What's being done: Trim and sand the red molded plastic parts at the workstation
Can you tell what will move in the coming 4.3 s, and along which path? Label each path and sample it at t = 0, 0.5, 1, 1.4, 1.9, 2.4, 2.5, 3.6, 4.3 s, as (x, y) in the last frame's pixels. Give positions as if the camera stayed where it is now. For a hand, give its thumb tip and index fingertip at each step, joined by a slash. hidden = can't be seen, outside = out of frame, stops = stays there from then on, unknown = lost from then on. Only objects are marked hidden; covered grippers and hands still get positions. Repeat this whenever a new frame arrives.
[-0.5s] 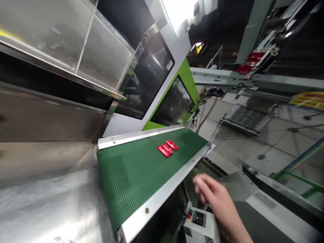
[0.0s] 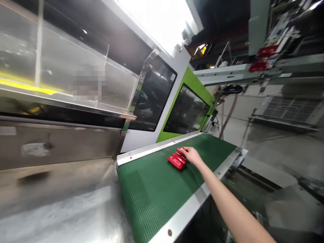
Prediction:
red molded plastic part: (176, 161) outside hidden hidden hidden hidden hidden hidden hidden
red molded plastic part: (182, 154) outside hidden hidden hidden hidden outside outside outside
red plastic runner sprue: (179, 157) outside hidden hidden hidden hidden hidden hidden hidden
right hand: (177, 147)/(180, 152) outside unknown

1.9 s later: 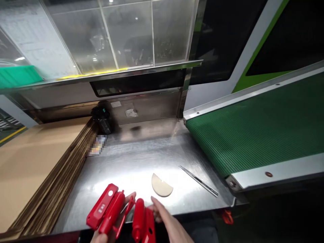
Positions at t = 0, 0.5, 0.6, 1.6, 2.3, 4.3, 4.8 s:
red molded plastic part: (106, 209) (74, 214) (75, 210) (114, 217) hidden hidden hidden
red molded plastic part: (144, 223) (141, 228) (141, 199) (134, 176) stops
red plastic runner sprue: (125, 215) (74, 202) (77, 194) (133, 209) outside hidden hidden
left hand: (99, 227)/(118, 198) (50, 235)/(87, 196) (56, 226)/(91, 193) (115, 242)/(114, 201) unknown
right hand: outside/(146, 201) outside/(143, 201) (142, 222)/(144, 182) (128, 237)/(133, 181) outside unknown

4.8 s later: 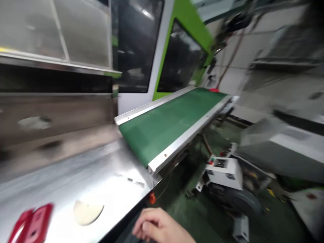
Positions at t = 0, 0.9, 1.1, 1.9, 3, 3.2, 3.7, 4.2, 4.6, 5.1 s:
slim metal trimming knife: (130, 180) (130, 180) (130, 180) outside outside outside outside outside outside (115, 229)
right hand: (140, 224)/(133, 233) outside (99, 221)/(107, 219) outside outside outside outside outside outside outside/(108, 214)

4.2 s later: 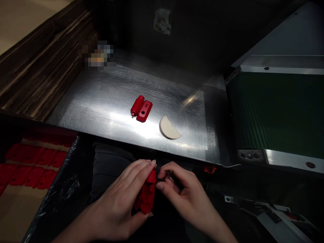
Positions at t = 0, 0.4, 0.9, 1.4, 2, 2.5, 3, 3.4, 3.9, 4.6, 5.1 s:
red molded plastic part: (147, 192) (150, 186) (146, 185) (142, 180) (142, 174) (141, 172) (145, 175) (144, 175) (132, 165) (124, 143) (126, 142)
slim metal trimming knife: (173, 179) (171, 179) (192, 161) (189, 155) (198, 137) (195, 133) (194, 132) (193, 132) (195, 132) (203, 141) (203, 141)
beige half-round sanding pad: (169, 129) (169, 129) (169, 129) (169, 129) (169, 129) (169, 129) (169, 129) (169, 129) (169, 129) (143, 148) (147, 148)
left hand: (143, 206)/(153, 166) (142, 194)/(159, 165) (148, 210)/(148, 160) (153, 218)/(144, 155) (146, 212)/(137, 152) (151, 201)/(136, 150) (153, 203)/(137, 155) (146, 220)/(134, 152) (125, 194)/(126, 140) (135, 154)/(119, 132) (138, 153)/(120, 132)
right hand: (157, 181)/(159, 180) (158, 177)/(156, 180) (180, 159)/(184, 145) (188, 156)/(180, 153) (196, 137)/(193, 133) (193, 134)/(191, 131) (193, 134)/(192, 130) (194, 133)/(192, 130) (189, 132)/(193, 122) (142, 152)/(143, 152) (145, 151)/(145, 152)

